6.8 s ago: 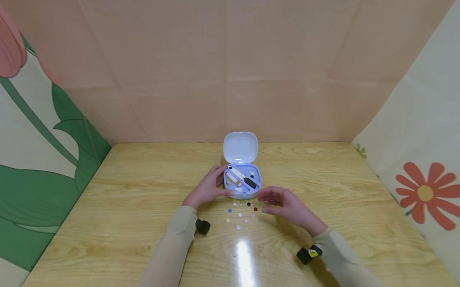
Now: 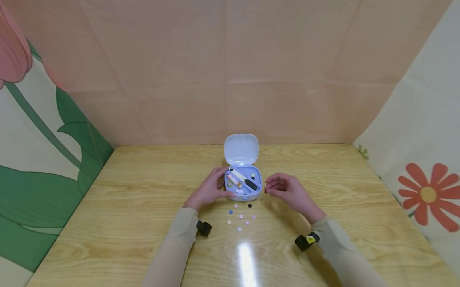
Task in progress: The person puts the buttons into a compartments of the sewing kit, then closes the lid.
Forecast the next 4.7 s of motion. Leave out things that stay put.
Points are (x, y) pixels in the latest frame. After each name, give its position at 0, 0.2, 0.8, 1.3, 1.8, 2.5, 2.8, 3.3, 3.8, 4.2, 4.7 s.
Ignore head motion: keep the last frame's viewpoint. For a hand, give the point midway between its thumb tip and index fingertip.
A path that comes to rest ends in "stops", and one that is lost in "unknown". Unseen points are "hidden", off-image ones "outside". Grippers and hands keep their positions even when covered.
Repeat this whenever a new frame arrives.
dark brown button: (266, 191) (265, 187) (264, 180) (258, 176) (254, 175) stops
right hand: (275, 187) (275, 183) (274, 177) (268, 174) (263, 173) (262, 173) (262, 174) (263, 174) (264, 175) (266, 176) (270, 177)

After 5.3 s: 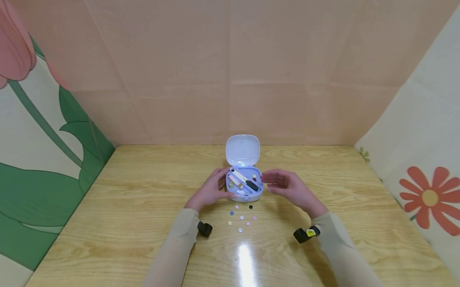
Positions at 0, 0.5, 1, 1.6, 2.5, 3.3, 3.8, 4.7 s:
right hand: (273, 183) (274, 190) (273, 199) (268, 207) (265, 212) (263, 214) stops

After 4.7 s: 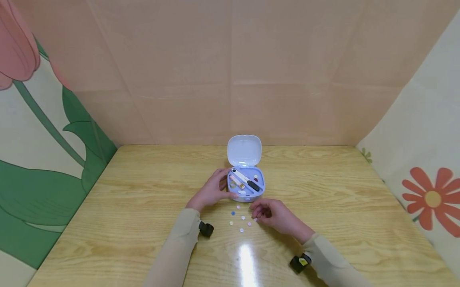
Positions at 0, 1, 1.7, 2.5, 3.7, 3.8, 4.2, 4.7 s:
light pink button: (256, 218) (256, 219) (256, 219) (257, 219) (259, 210) (260, 207) (263, 196) (263, 186)
right hand: (262, 216) (262, 218) (263, 218) (263, 216) (268, 206) (269, 204) (272, 193) (272, 184)

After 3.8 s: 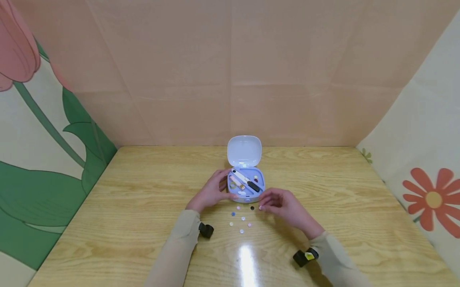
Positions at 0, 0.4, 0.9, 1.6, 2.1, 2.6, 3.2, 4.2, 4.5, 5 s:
light pink button: (260, 207) (263, 197) (263, 187) (260, 177) (257, 175) (254, 175) (253, 176) stops
right hand: (269, 205) (272, 194) (272, 184) (269, 177) (267, 173) (264, 173) (263, 173) (267, 176) (269, 178) (273, 180)

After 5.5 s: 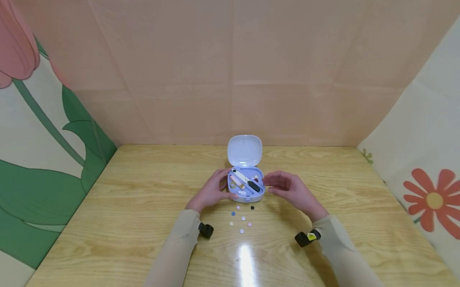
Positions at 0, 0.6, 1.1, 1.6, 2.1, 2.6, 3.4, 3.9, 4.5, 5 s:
right hand: (275, 185) (275, 194) (273, 201) (268, 210) (264, 216) (262, 219) (259, 222) stops

